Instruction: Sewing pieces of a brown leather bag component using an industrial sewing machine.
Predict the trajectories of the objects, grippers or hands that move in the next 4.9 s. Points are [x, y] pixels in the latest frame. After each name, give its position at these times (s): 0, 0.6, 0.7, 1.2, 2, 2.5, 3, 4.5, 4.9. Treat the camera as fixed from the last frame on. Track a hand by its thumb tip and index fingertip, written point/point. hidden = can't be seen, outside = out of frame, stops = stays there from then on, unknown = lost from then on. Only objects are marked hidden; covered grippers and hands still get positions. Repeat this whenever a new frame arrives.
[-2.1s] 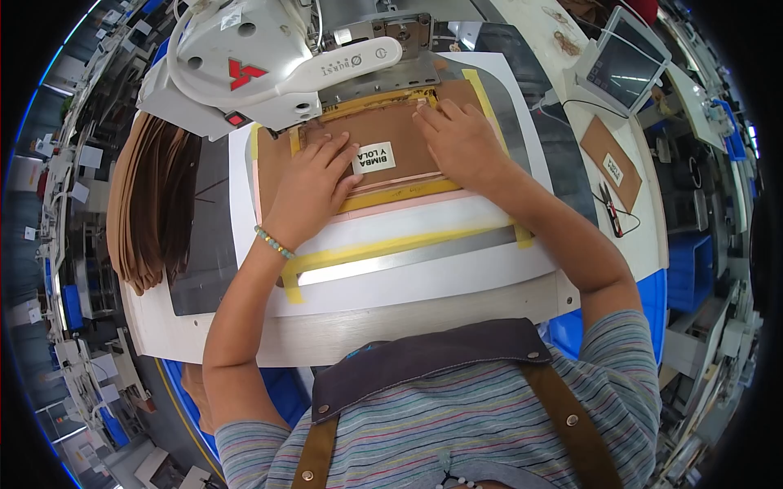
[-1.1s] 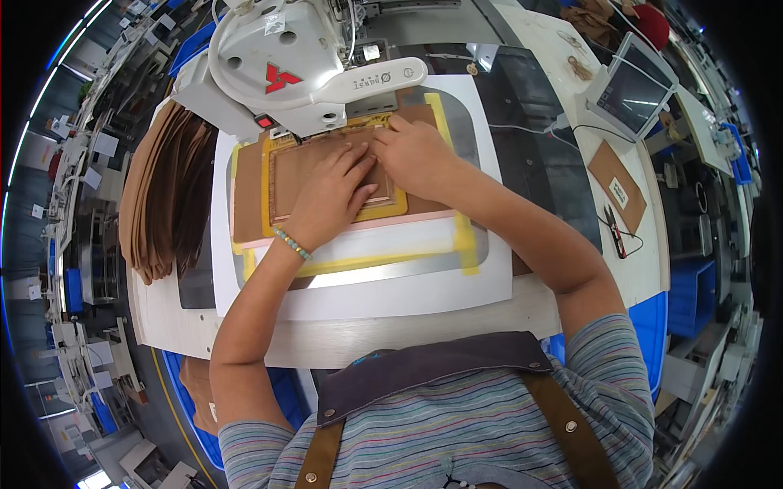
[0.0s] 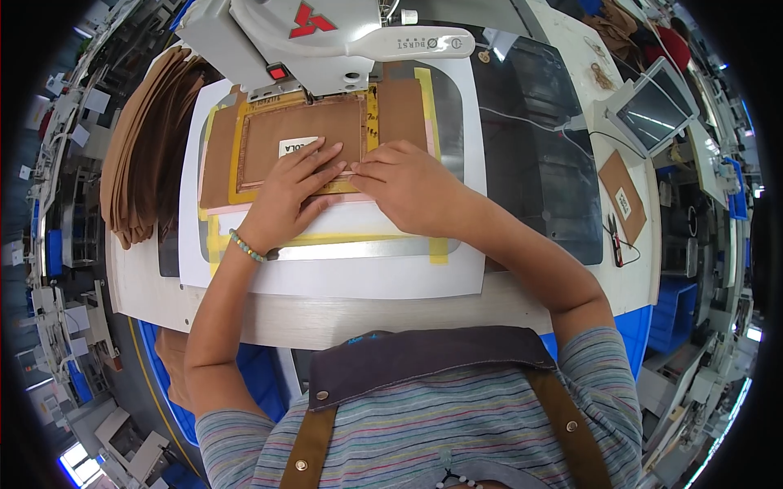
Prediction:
brown panel with labeled pocket: [306, 142] [308, 133] [308, 132] [309, 113] [324, 95] [305, 94] [361, 94] [183, 388] [182, 370]
left hand: [329, 198]/[340, 165] [338, 195]/[348, 157] [335, 192]/[348, 154] [337, 158]/[349, 129] [264, 124]/[267, 102] [212, 132]/[210, 116] [262, 127]/[261, 120] [194, 423]/[192, 421] [158, 366]/[141, 372]
right hand: [374, 195]/[352, 179] [373, 195]/[357, 175] [373, 195]/[357, 173] [395, 140]/[391, 130] [400, 139]/[392, 127] [416, 162]/[402, 142] [420, 151]/[412, 136] [423, 131]/[421, 127] [442, 110]/[435, 104]

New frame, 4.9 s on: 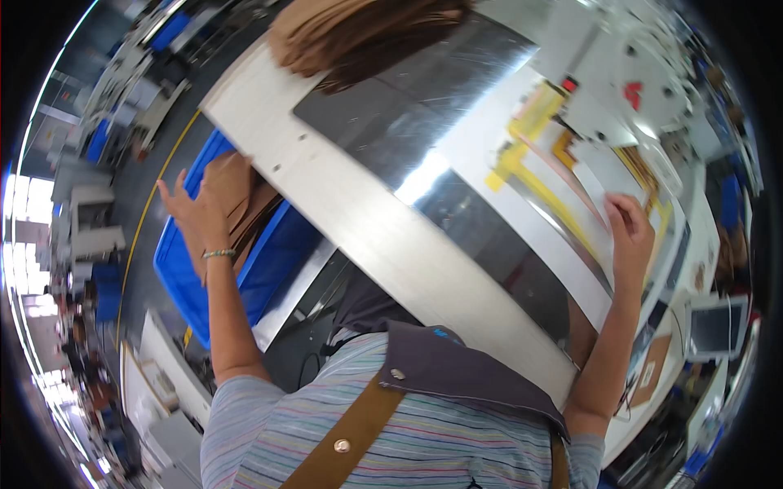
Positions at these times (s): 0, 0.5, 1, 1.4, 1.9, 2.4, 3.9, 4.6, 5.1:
large brown bag panel: hidden hidden hidden hidden hidden hidden hidden [418, 60] [455, 92]
left hand: [197, 187]/[175, 178] [509, 182]/[527, 154] [531, 188]/[535, 145] [529, 180]/[532, 142] [531, 182]/[533, 142] [532, 182]/[534, 144] outside [408, 103]/[415, 98] [384, 124]/[397, 114]
right hand: [609, 202]/[607, 194] [598, 174]/[592, 169] [575, 166]/[569, 160] [619, 201]/[619, 200] [619, 211]/[616, 210] [618, 217]/[615, 216] [692, 271]/[698, 264] [599, 246]/[599, 230] [500, 169]/[499, 157]

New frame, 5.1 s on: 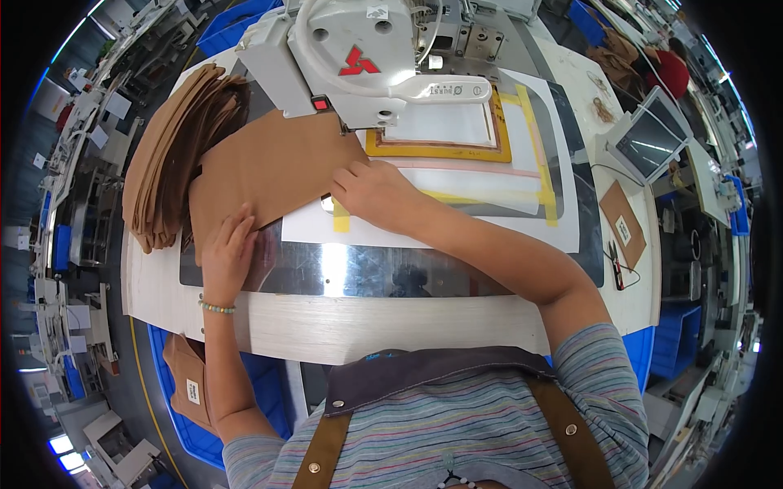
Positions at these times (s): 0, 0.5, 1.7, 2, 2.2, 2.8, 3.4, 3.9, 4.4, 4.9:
large brown bag panel: [275, 169] [309, 150] [436, 127] [435, 128] [432, 129] [434, 124] [432, 125] [427, 143] [455, 127] [446, 123]
small brown pocket piece with label: [623, 225] [623, 225] [623, 225] [623, 225] [623, 225] [623, 225] [629, 182] [452, 109] [432, 125] [426, 124]
left hand: [247, 235]/[249, 221] [225, 216]/[234, 194] [334, 187]/[336, 156] [340, 186]/[334, 155] [341, 191]/[337, 157] [321, 188]/[327, 157] [294, 175]/[302, 145] [345, 134]/[347, 123] [360, 137]/[368, 129] [333, 119]/[338, 103]
right hand: [353, 198]/[344, 190] [398, 181]/[395, 177] [523, 190]/[526, 165] [529, 193]/[530, 166] [529, 193]/[528, 166] [563, 178]/[567, 158] [634, 192]/[633, 190] [431, 102]/[432, 96] [411, 139]/[400, 129] [401, 147]/[381, 146]

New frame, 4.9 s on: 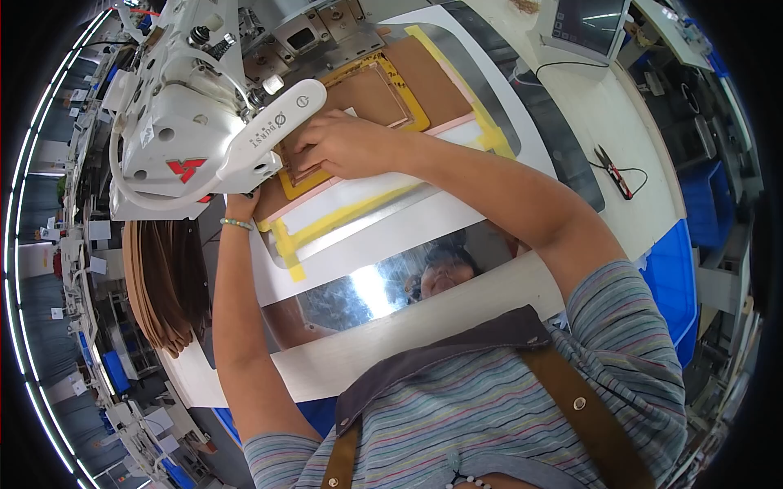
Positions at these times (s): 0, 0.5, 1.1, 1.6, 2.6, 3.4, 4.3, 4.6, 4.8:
large brown bag panel: [365, 108] [365, 107] [367, 101] [364, 99] [368, 176] [372, 165] [349, 175] [334, 185] [322, 191]
small brown pocket piece with label: [343, 122] [344, 121] [345, 117] [340, 115] [361, 170] [366, 165] [344, 179] [329, 188] [316, 195]
left hand: [260, 165]/[257, 148] [281, 156]/[285, 137] [273, 164]/[275, 148] [270, 158]/[268, 141] [258, 225]/[262, 210] [341, 216]/[344, 179] [350, 210]/[343, 175] stops
right hand: [322, 165]/[304, 174] [323, 163]/[303, 174] [323, 157]/[308, 167] [319, 160]/[304, 168] [329, 172]/[314, 176] [430, 145]/[402, 128] [415, 153]/[387, 135] [396, 157]/[370, 143] [383, 163]/[359, 150]

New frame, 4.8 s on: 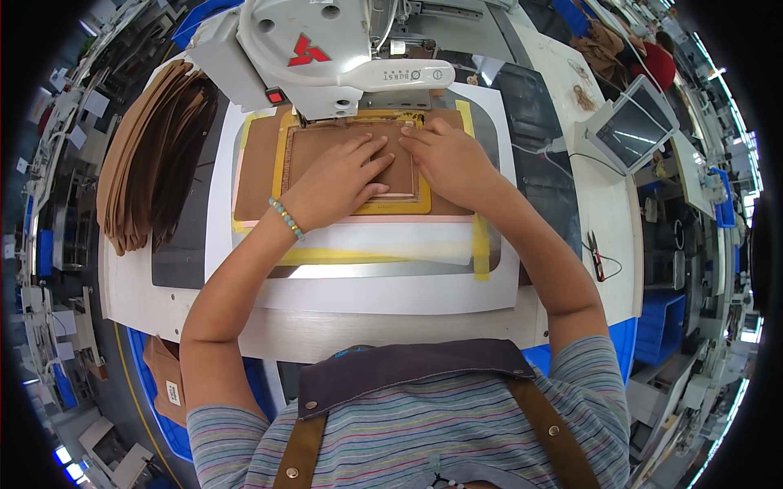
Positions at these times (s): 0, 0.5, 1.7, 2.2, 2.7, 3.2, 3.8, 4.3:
large brown bag panel: [349, 163] [319, 166] [294, 166] [291, 158] [296, 141] [299, 123] [299, 129] [292, 131]
small brown pocket piece with label: [350, 160] [319, 164] [290, 162] [289, 157] [294, 138] [292, 121] [292, 125] [284, 127]
left hand: [381, 190]/[387, 156] [366, 187]/[370, 153] [321, 220]/[332, 186] [327, 218]/[338, 178] [330, 192]/[339, 156] [324, 153]/[336, 130] [206, 127]/[201, 120] [206, 141]/[202, 125]
right hand: [421, 163]/[407, 143] [384, 163]/[375, 143] [364, 218]/[342, 200] [361, 217]/[344, 202] [361, 196]/[352, 171] [357, 212]/[348, 202] [355, 214]/[350, 208] [373, 314]/[370, 307]

